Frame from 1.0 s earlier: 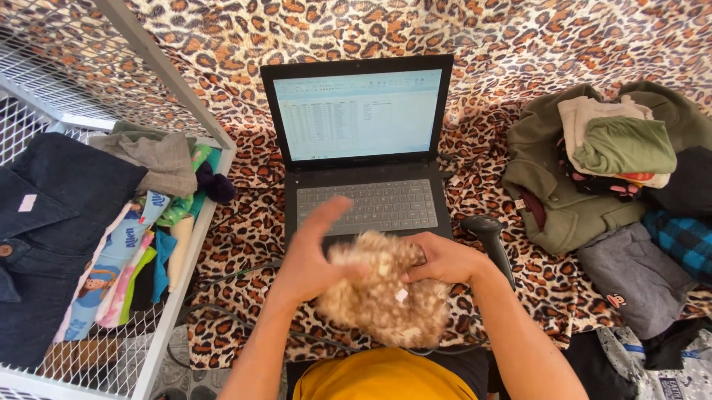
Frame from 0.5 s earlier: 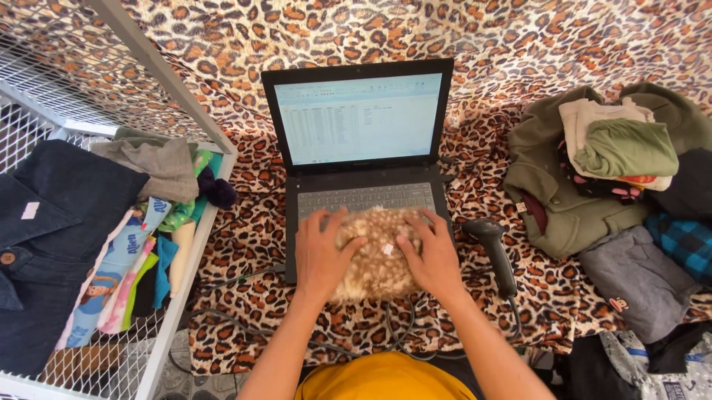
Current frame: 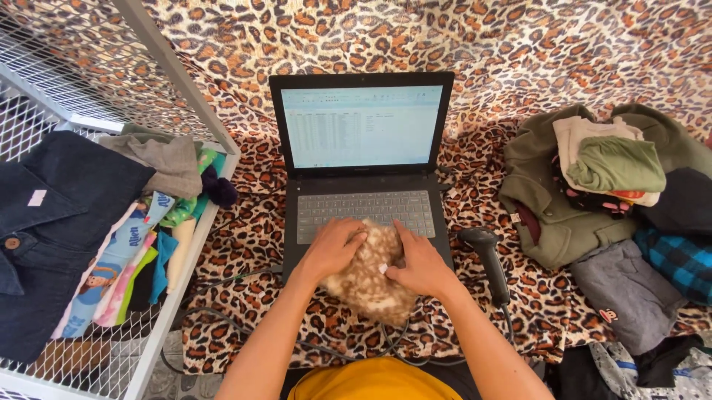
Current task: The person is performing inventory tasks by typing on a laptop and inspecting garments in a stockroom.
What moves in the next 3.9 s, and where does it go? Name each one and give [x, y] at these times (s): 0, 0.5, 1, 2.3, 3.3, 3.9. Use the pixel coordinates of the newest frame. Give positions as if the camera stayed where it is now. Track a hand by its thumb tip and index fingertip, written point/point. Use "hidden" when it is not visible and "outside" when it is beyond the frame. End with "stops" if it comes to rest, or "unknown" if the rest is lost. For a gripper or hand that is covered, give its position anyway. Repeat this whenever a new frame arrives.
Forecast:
fluffy brown and cream fur garment: [372, 272] [364, 251] [264, 271] hidden hidden hidden
small stack of folded green and beige clothes: [610, 161] [610, 161] [610, 161] [610, 161] [642, 137] [657, 140]
left hand: [365, 234]/[365, 230] [366, 257]/[342, 238] [270, 285]/[237, 266] [396, 227]/[376, 197] [594, 168]/[614, 152] [599, 172]/[629, 151]
right hand: [390, 274]/[395, 226] [394, 263]/[408, 230] [297, 279]/[312, 240] [398, 228]/[389, 215] [614, 199]/[612, 199] [626, 198]/[612, 192]

